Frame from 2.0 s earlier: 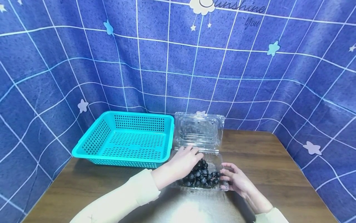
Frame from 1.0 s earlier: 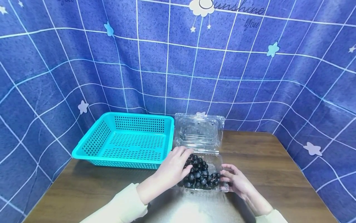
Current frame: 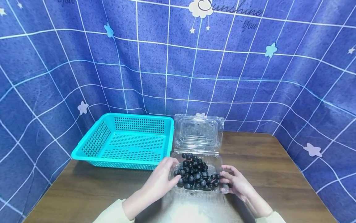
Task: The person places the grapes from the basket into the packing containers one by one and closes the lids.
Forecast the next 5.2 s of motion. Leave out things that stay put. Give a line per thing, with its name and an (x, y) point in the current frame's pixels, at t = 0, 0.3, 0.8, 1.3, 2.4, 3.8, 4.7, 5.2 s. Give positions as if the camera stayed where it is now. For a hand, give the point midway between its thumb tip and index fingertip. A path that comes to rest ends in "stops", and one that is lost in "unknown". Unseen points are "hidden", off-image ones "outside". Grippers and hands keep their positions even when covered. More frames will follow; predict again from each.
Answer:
left hand: (176, 170) (172, 174) (166, 180) (166, 184) stops
right hand: (218, 170) (218, 170) (218, 170) (218, 170) (218, 169) (222, 153) (222, 131) (221, 121)

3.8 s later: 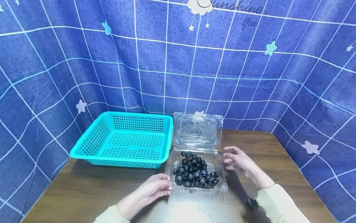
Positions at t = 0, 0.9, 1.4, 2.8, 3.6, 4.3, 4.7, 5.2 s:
right hand: (221, 152) (221, 129) (221, 120) (218, 119) (221, 122) (223, 127) (224, 130) (226, 135)

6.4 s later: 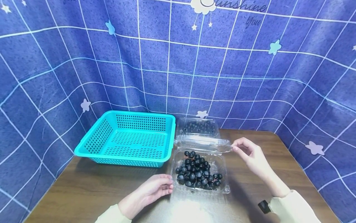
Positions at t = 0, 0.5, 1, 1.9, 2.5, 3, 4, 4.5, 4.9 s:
left hand: (169, 180) (169, 180) (168, 180) (169, 179) (168, 178) (166, 173) (169, 181) stops
right hand: (230, 147) (230, 154) (230, 163) (229, 175) (227, 182) (226, 187) (224, 194) stops

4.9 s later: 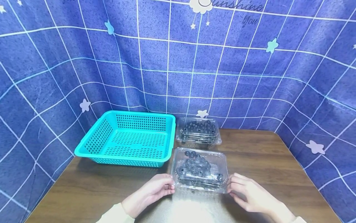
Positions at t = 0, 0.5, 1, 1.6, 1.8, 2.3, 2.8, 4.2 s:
right hand: (225, 195) (228, 190) (229, 176) (230, 176) (228, 179) (224, 184) stops

